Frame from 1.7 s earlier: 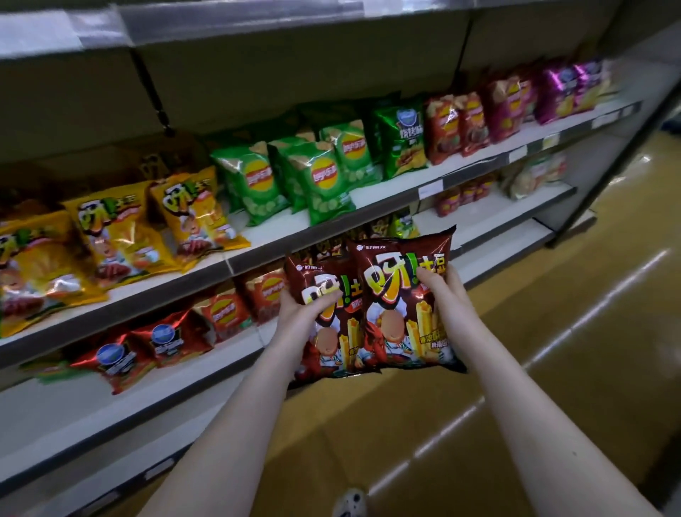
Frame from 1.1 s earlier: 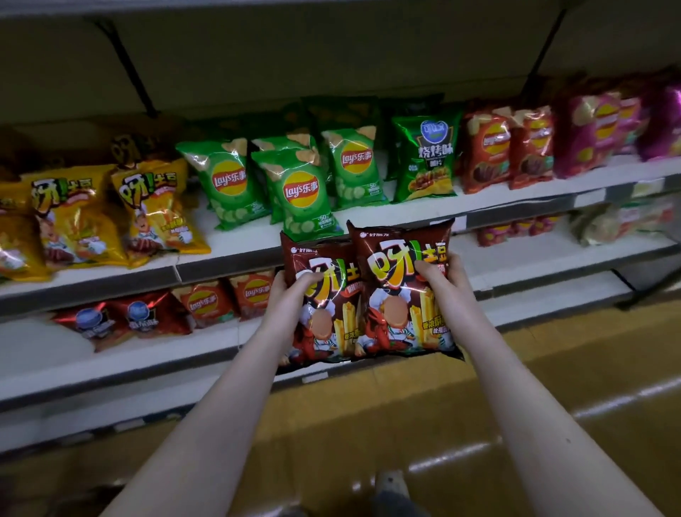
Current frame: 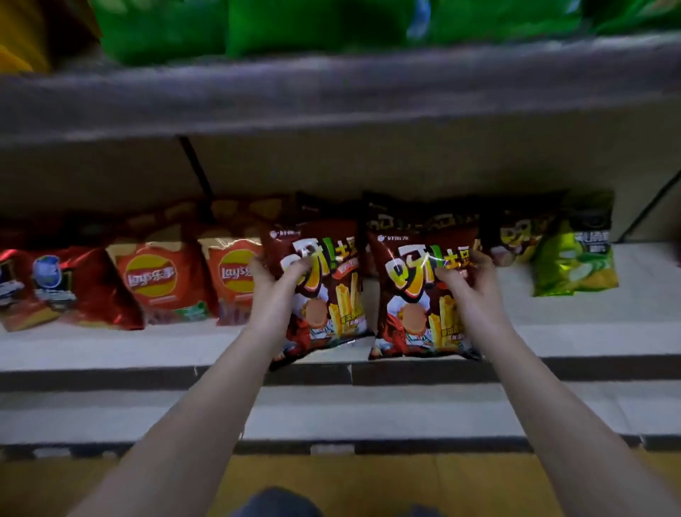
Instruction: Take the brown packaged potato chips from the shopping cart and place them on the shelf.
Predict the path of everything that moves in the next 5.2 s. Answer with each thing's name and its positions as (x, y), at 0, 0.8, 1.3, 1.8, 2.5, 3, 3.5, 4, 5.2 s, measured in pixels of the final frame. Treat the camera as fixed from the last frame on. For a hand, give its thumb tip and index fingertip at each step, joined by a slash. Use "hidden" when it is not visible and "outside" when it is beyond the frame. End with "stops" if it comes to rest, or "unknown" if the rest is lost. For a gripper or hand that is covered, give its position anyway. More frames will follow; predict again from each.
brown potato chip bag: (317, 288) (334, 273) (336, 277) (326, 284) stops
brown potato chip bag: (424, 293) (419, 278) (411, 279) (400, 269) (400, 269) (400, 269) hidden hidden hidden
left hand: (308, 256)/(274, 245) (326, 267)/(296, 249) (334, 273)/(298, 236) (336, 254)/(316, 218) unknown
right hand: (429, 268)/(451, 250) (422, 257)/(453, 233) (415, 272)/(455, 242) (412, 256)/(433, 228) unknown

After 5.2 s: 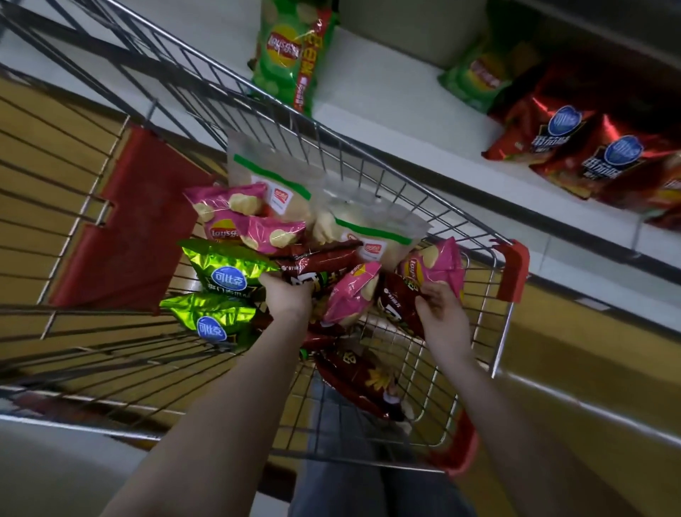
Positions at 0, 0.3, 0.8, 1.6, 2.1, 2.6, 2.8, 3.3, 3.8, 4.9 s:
brown potato chip bag: (319, 267) (325, 273) (316, 237) (392, 329) outside outside outside outside outside outside
brown potato chip bag: (402, 302) (407, 305) (410, 309) (498, 315) hidden hidden hidden hidden outside outside
left hand: (308, 283)/(279, 277) (323, 280)/(303, 279) (293, 254)/(268, 240) (317, 264)/(380, 260) unknown
right hand: (417, 297)/(419, 284) (423, 307)/(427, 290) (419, 326)/(434, 295) (492, 321)/(518, 291) unknown

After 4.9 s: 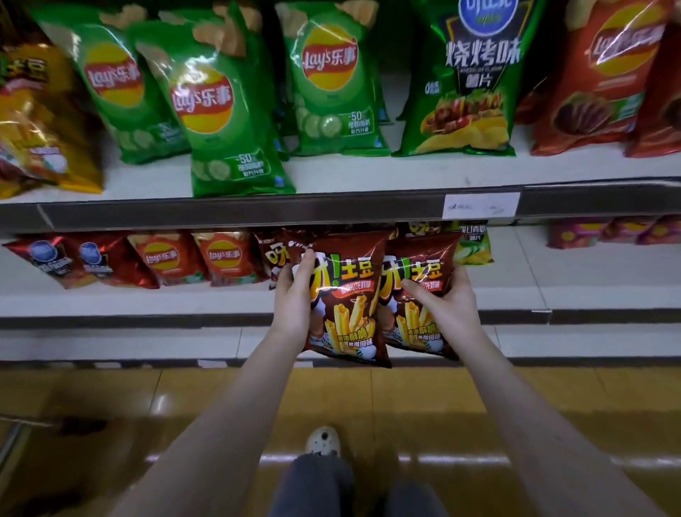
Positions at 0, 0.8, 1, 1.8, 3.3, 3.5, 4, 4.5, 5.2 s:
brown potato chip bag: (343, 296) (362, 280) (377, 278) (389, 266) (439, 254) (439, 254) hidden hidden hidden
brown potato chip bag: (418, 293) (419, 282) (431, 276) (441, 260) (432, 256) (432, 256) (432, 256) hidden hidden
left hand: (315, 247)/(299, 260) (351, 263)/(343, 254) (371, 258)/(347, 243) (388, 255)/(364, 246) (398, 252)/(406, 246) (370, 221)/(388, 207) outside unknown
right hand: (402, 282)/(430, 261) (415, 269)/(433, 255) (426, 265)/(452, 251) (440, 252)/(465, 239) (500, 247)/(485, 225) (507, 210)/(477, 188) outside outside outside

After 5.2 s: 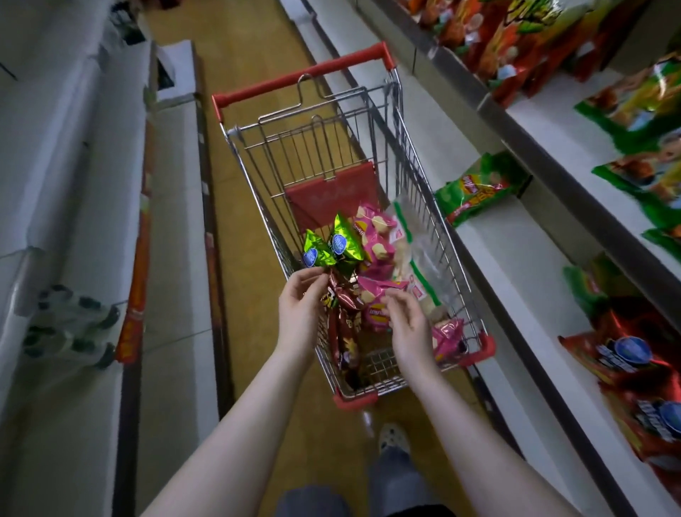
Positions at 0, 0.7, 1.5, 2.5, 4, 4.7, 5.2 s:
brown potato chip bag: (340, 290) (344, 292) (346, 269) (341, 259) outside hidden hidden
brown potato chip bag: (346, 343) (346, 343) (346, 343) (380, 307) hidden hidden hidden
left hand: (327, 277)/(328, 271) (340, 288)/(325, 279) (345, 257)/(335, 254) (347, 209)/(363, 231) outside unknown
right hand: (388, 296)/(381, 292) (363, 317)/(367, 313) (363, 325)/(367, 321) (373, 315)/(396, 305) unknown

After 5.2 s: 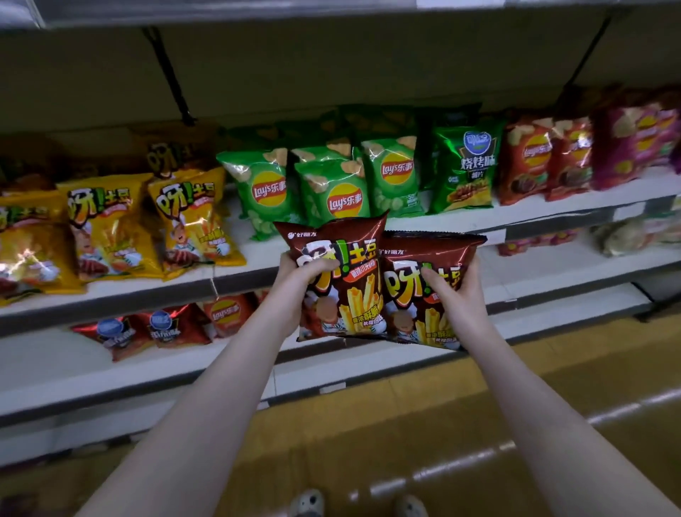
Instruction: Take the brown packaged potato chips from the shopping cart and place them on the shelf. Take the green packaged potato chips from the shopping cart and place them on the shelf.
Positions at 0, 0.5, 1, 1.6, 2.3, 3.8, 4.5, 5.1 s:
brown potato chip bag: (338, 277) (348, 324) (333, 312) (330, 317) (338, 320) (330, 363) hidden hidden
brown potato chip bag: (428, 288) (407, 319) (381, 302) (373, 310) (374, 311) (376, 358) hidden hidden
left hand: (349, 261)/(321, 248) (355, 312)/(324, 299) (333, 302)/(315, 291) (329, 311)/(306, 299) (332, 308)/(316, 296) (118, 414)/(111, 399) unknown
right hand: (417, 265)/(452, 243) (400, 304)/(417, 281) (379, 290)/(393, 278) (372, 298)/(382, 288) (376, 300)/(376, 297) (229, 349)/(211, 332) outside outside

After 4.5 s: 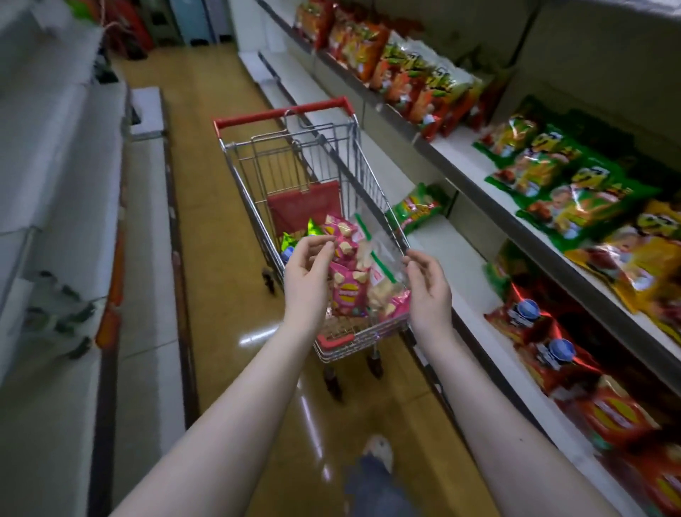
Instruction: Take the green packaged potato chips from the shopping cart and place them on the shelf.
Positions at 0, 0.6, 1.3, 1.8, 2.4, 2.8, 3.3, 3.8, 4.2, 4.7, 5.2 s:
shiny green potato chip bag: (289, 247) (289, 247) (289, 247) (294, 256) (298, 207) (294, 189) (287, 166) (299, 126) (319, 129) (370, 112) (549, 290)
shiny green potato chip bag: (314, 230) (314, 230) (316, 235) (317, 241) (327, 236) (327, 206) (340, 157) (348, 117) (338, 142) (391, 145) (624, 373)
left hand: (330, 243)/(339, 242) (307, 197)/(306, 194) (298, 242)/(304, 233) (294, 249)/(303, 248) (303, 193)/(302, 197) (296, 192)/(296, 183) (293, 168)/(278, 159) (311, 125)/(286, 125) (315, 138)/(315, 125) (370, 135)/(378, 112) (572, 296)/(583, 224)
right hand: (409, 260)/(403, 251) (350, 213)/(347, 213) (321, 249)/(331, 243) (320, 256)/(335, 249) (325, 243)/(330, 241) (327, 214)/(333, 211) (356, 161)/(364, 159) (382, 90)/(392, 90) (373, 107)/(382, 118) (446, 119)/(433, 125) outside

